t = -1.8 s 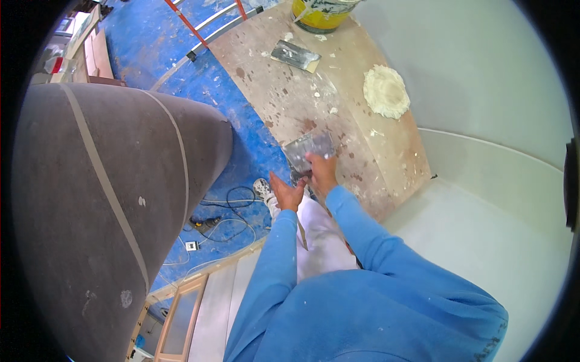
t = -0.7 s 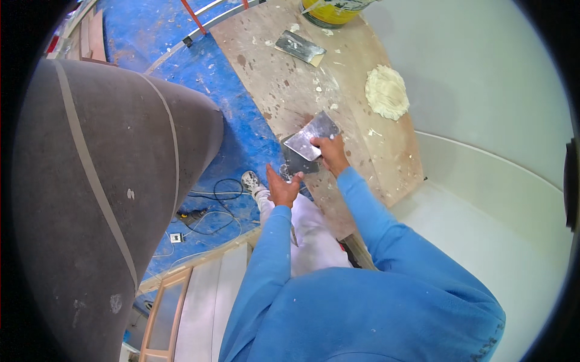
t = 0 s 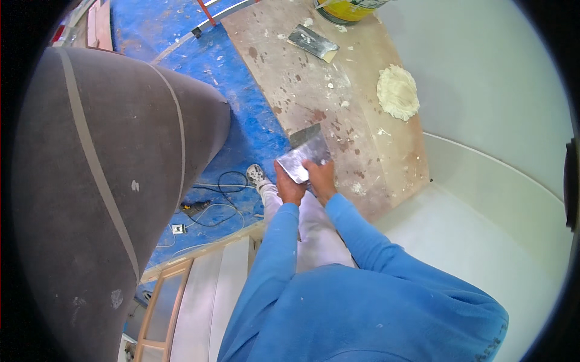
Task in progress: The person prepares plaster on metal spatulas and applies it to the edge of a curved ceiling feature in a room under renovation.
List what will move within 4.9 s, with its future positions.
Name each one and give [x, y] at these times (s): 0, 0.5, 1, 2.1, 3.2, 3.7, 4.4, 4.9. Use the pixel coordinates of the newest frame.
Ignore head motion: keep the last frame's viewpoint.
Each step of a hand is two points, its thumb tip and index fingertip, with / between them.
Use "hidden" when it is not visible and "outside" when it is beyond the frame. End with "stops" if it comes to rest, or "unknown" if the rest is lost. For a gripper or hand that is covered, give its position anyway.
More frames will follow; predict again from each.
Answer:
plaster-stained metal spatula blade: [304, 158] [354, 144] [351, 153] [311, 144] [279, 148] [283, 139] [353, 158] [317, 136]
smooth grey metal spatula blade: [305, 139] [307, 147] [292, 141] [293, 140] [271, 191] [242, 212] [301, 155] [294, 162]
left hand: [308, 172]/[279, 158] [302, 151]/[273, 139] [297, 159]/[298, 167] [298, 162]/[300, 171] [276, 207]/[282, 214] [248, 225]/[254, 231] [297, 174]/[303, 189] [299, 173]/[301, 188]
right hand: [304, 161]/[309, 151] [355, 147]/[357, 138] [355, 156]/[352, 150] [312, 142]/[313, 134] [290, 151]/[284, 148] [294, 134]/[287, 128] [357, 163]/[352, 158] [320, 141]/[318, 138]

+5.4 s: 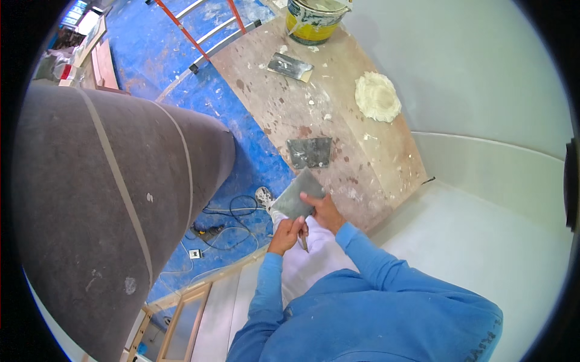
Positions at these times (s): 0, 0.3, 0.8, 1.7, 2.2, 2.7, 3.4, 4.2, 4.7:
plaster-stained metal spatula blade: [309, 152] [308, 150] [307, 152] [321, 148] [302, 149] [308, 167] [292, 156] [287, 160] [273, 219]
smooth grey metal spatula blade: [298, 195] [322, 163] [312, 168] [296, 153] [307, 155] [349, 154] [309, 167] [313, 151] [349, 165]
left hand: [300, 218]/[303, 229] [321, 199]/[315, 189] [324, 191]/[318, 185] [316, 196]/[312, 185] [315, 192]/[307, 186] [293, 177]/[282, 174] [296, 177]/[296, 183] [289, 180]/[294, 186] [262, 229]/[263, 219]
right hand: [305, 195]/[302, 190] [325, 160]/[324, 160] [313, 166]/[314, 160] [299, 151]/[306, 148] [306, 153]/[310, 149] [354, 157]/[350, 155] [310, 166]/[309, 161] [317, 152]/[316, 143] [353, 163]/[354, 159]

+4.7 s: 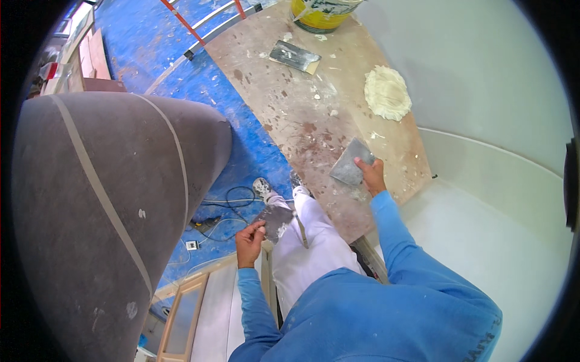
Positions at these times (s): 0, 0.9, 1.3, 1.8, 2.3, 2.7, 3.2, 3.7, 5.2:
plaster-stained metal spatula blade: [274, 223] [291, 197] [295, 146] [291, 147] [298, 160] [292, 158] [290, 166] [297, 159] [219, 239]
smooth grey metal spatula blade: [353, 163] [279, 123] [316, 160] [303, 145] [305, 137] [327, 162] [306, 159] [321, 171] [259, 212]
left hand: [262, 231]/[263, 220] [278, 206]/[274, 198] [292, 170]/[287, 175] [292, 167]/[283, 170] [295, 164]/[280, 152] [286, 170]/[282, 173] [298, 180]/[301, 184] [300, 176]/[301, 184] [208, 253]/[206, 244]
right hand: [358, 161]/[359, 157] [276, 119]/[282, 117] [319, 156]/[318, 150] [305, 142]/[311, 136] [310, 133]/[312, 128] [330, 161]/[331, 155] [310, 165]/[313, 158] [323, 166]/[326, 157] [267, 223]/[251, 212]

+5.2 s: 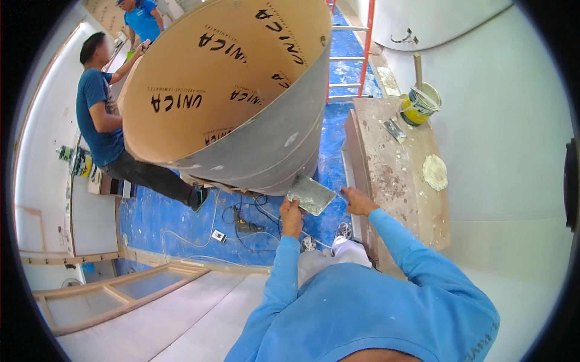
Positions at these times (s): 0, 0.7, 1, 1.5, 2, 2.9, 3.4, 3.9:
plaster-stained metal spatula blade: [312, 195] [281, 205] [279, 202] [284, 219] [299, 250] [318, 224] [444, 111] [490, 149]
smooth grey metal spatula blade: [344, 195] [290, 209] [289, 206] [312, 210] [332, 248] [444, 232] [480, 165] [507, 182]
left hand: [296, 200]/[298, 195] [277, 217]/[278, 216] [277, 215]/[278, 214] [276, 228]/[275, 229] [296, 263]/[296, 269] [307, 223]/[308, 224] [440, 98]/[436, 100] [483, 130]/[483, 130]
right hand: [346, 204]/[338, 194] [297, 216]/[295, 210] [297, 217]/[294, 212] [312, 204]/[310, 207] [338, 252]/[347, 261] [451, 234]/[449, 224] [487, 172]/[480, 160] [514, 181]/[501, 179]

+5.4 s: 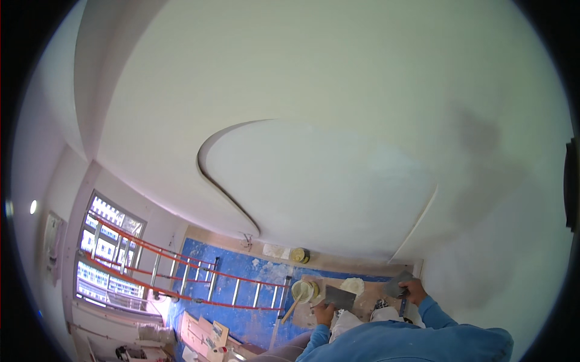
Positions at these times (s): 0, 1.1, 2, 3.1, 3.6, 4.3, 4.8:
plaster-stained metal spatula blade: [339, 298] [297, 331] [279, 299] [279, 279] [262, 278] [261, 295] [265, 290]
smooth grey metal spatula blade: [400, 284] [381, 291] [311, 292] [272, 269] [292, 255] [244, 279] [295, 270]
left hand: [334, 302]/[333, 300] [298, 341]/[300, 340] [267, 304]/[270, 300] [279, 281]/[280, 278] [252, 285]/[257, 282] [263, 289]/[268, 288] [257, 294]/[261, 290]
right hand: [400, 283]/[399, 279] [380, 298]/[380, 292] [319, 295]/[310, 293] [284, 283]/[275, 275] [296, 263]/[295, 258] [258, 287]/[247, 281] [284, 265]/[286, 267]

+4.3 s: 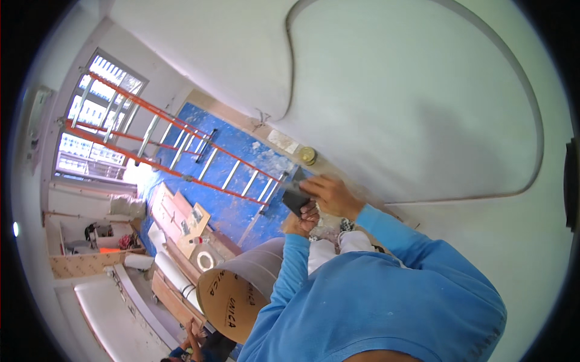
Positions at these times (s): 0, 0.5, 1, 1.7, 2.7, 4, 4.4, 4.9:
plaster-stained metal spatula blade: [295, 201] [304, 198] [314, 200] [336, 184] [323, 264] [310, 264] [313, 269] [319, 265]
smooth grey metal spatula blade: [297, 180] [356, 188] [347, 165] hidden [346, 193] [371, 215] [367, 221] [358, 208]
left hand: [300, 195]/[308, 195] [292, 199]/[297, 194] [302, 201]/[306, 198] [318, 183]/[321, 179] [319, 267]/[322, 269] [306, 263]/[303, 271] [308, 272]/[309, 276] [315, 268]/[319, 271]
right hand: [313, 197]/[303, 185] [346, 176]/[346, 179] [348, 179]/[348, 170] [362, 204]/[361, 201] [350, 194]/[350, 194] [355, 217]/[352, 209] [362, 214]/[363, 209] [355, 206]/[355, 206]

